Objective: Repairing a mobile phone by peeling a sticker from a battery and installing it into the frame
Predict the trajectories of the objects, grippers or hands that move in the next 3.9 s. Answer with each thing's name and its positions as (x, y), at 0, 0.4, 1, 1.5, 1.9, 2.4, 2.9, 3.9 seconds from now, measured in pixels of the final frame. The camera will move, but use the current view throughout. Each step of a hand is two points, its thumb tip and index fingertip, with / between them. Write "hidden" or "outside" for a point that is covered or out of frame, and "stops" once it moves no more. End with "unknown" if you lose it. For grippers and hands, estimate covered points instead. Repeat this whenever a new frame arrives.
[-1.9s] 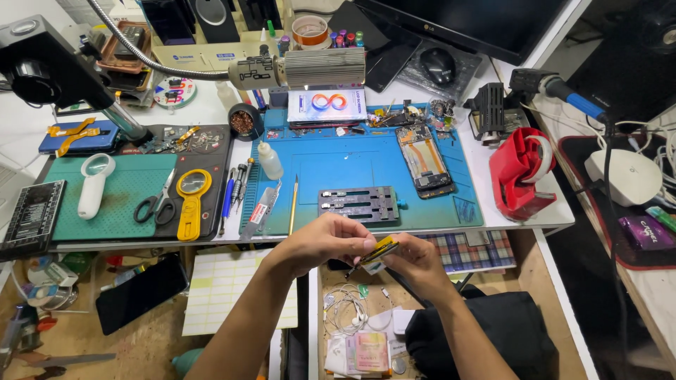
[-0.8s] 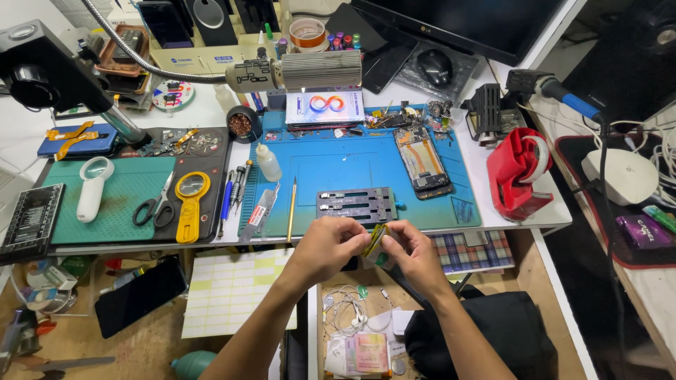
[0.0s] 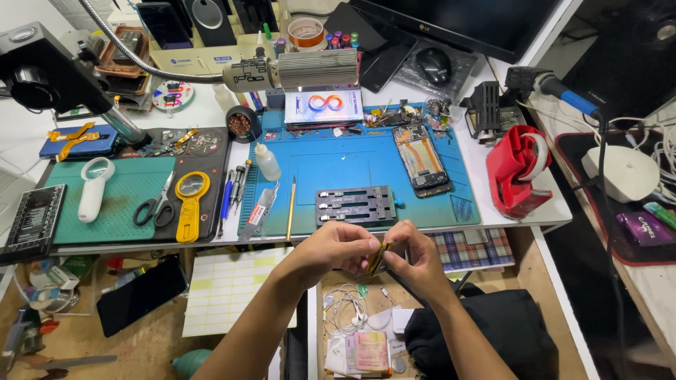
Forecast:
phone battery with yellow tape edge: (376, 259) (376, 262) (376, 264) (379, 261) (379, 262) (379, 264) (382, 261) (425, 201)
left hand: (376, 246)/(377, 253) (378, 252)/(377, 255) (378, 253)/(380, 258) (379, 249)/(381, 256) (379, 258)/(381, 261) (380, 257)/(381, 262) (384, 258)/(384, 263) (435, 214)/(435, 215)
right hand: (381, 252)/(384, 249) (381, 256)/(382, 252) (380, 258)/(379, 253) (383, 256)/(384, 251) (383, 257)/(383, 252) (382, 259)/(381, 252) (386, 257)/(385, 249) (446, 210)/(437, 229)

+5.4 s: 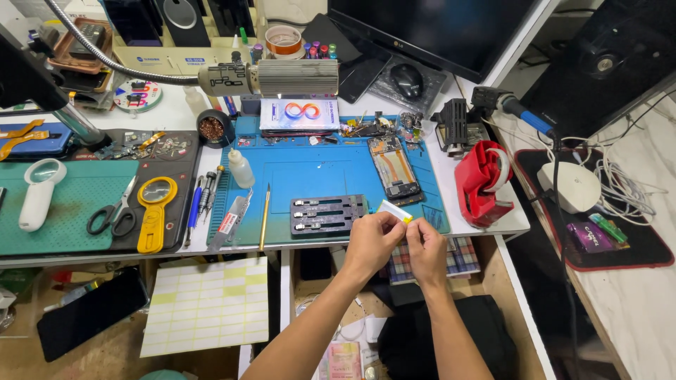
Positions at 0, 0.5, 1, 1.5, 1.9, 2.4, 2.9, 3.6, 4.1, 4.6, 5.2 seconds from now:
left hand: (405, 224)/(403, 230) (400, 228)/(398, 232) (400, 228)/(398, 232) (398, 228)/(396, 234) (398, 231)/(394, 235) (397, 229)/(393, 236) (398, 228)/(393, 235) (396, 234)/(390, 237) (396, 231)/(390, 235) (395, 231)/(390, 236) (396, 229)/(393, 231)
right hand: (412, 223)/(408, 239) (409, 223)/(404, 239) (409, 222)/(402, 238) (408, 223)/(402, 237) (401, 223)/(399, 239) (405, 222)/(401, 237) (405, 221)/(400, 236) (404, 223)/(397, 236) stops

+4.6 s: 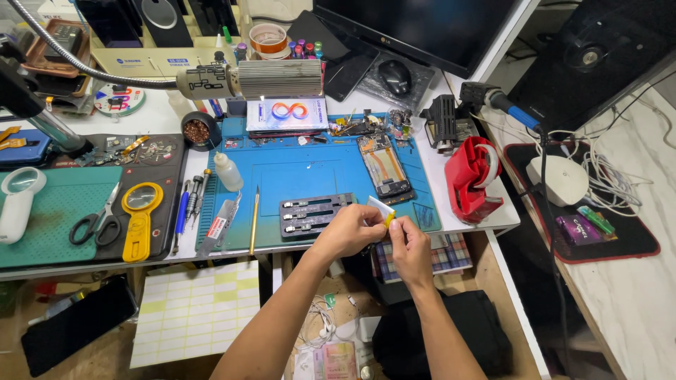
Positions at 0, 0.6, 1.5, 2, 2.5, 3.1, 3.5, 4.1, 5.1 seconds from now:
phone battery with yellow tape edge: (381, 210) (381, 211) (382, 212) (384, 211) (382, 211) (384, 215) (396, 220) (395, 215) (401, 219)
left hand: (386, 230)/(381, 234) (387, 228)/(384, 230) (387, 225)/(384, 227) (388, 225)/(385, 228) (385, 224)/(384, 224) (387, 209)/(387, 216) (400, 216)/(400, 222) (397, 211)/(399, 216) (403, 226)/(403, 230)
right hand: (396, 221)/(389, 236) (393, 220)/(385, 235) (396, 221)/(391, 236) (395, 221)/(390, 236) (397, 221)/(389, 235) (403, 222)/(390, 229) (414, 218)/(404, 228) (397, 242)/(400, 209) (408, 218)/(405, 237)

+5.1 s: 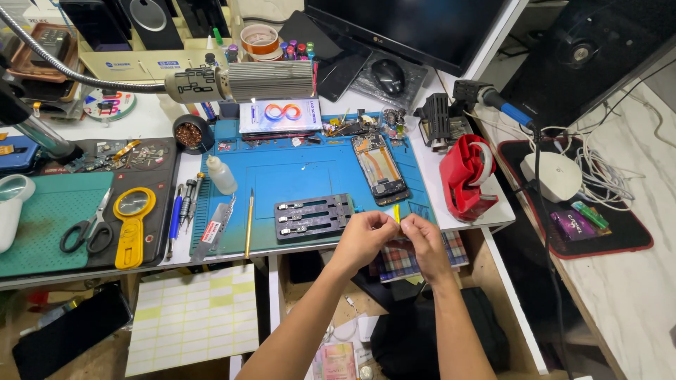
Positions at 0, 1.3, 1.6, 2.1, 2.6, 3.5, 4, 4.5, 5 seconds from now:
phone battery with yellow tape edge: (395, 220) (393, 220) (390, 219) (394, 224) (382, 229) (380, 229) (387, 230) (384, 229) (381, 226)
left hand: (397, 226)/(398, 230) (397, 225)/(397, 229) (397, 230)/(396, 236) (399, 236)/(397, 243) (394, 246)/(390, 251) (400, 243)/(388, 247) (391, 246)/(387, 248) (389, 247)/(385, 253) (384, 244)/(381, 249)
right hand: (401, 218)/(400, 238) (392, 219)/(392, 240) (396, 223)/(397, 243) (398, 232)/(401, 248) (393, 243)/(394, 253) (394, 242)/(392, 251) (392, 240)/(391, 249) (391, 239)/(389, 248) (389, 233)/(382, 245)

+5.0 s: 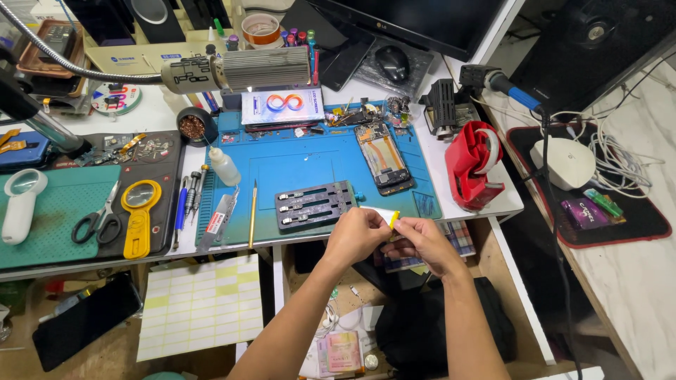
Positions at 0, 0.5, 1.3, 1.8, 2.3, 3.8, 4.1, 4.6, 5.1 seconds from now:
left hand: (387, 234)/(384, 239) (394, 230)/(388, 232) (391, 220)/(387, 224) (392, 223)/(386, 224) (387, 233)/(386, 232) (391, 236)/(388, 240) stops

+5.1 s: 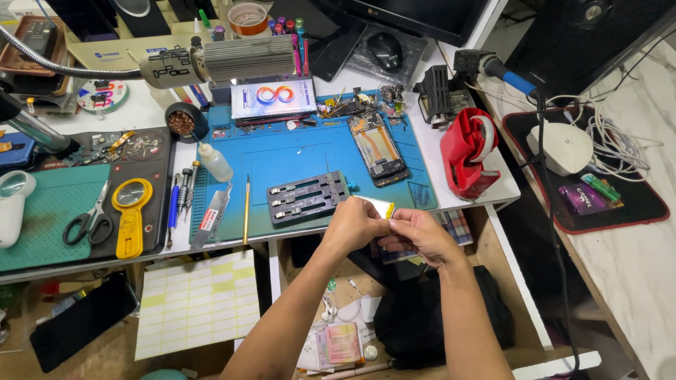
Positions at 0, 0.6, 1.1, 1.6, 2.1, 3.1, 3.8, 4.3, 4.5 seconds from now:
left hand: (389, 227)/(380, 230) (387, 213)/(384, 213) (391, 203)/(389, 196) (391, 201)/(388, 207) (388, 205)/(384, 209) (388, 206)/(386, 212) (390, 216)/(385, 218) stops

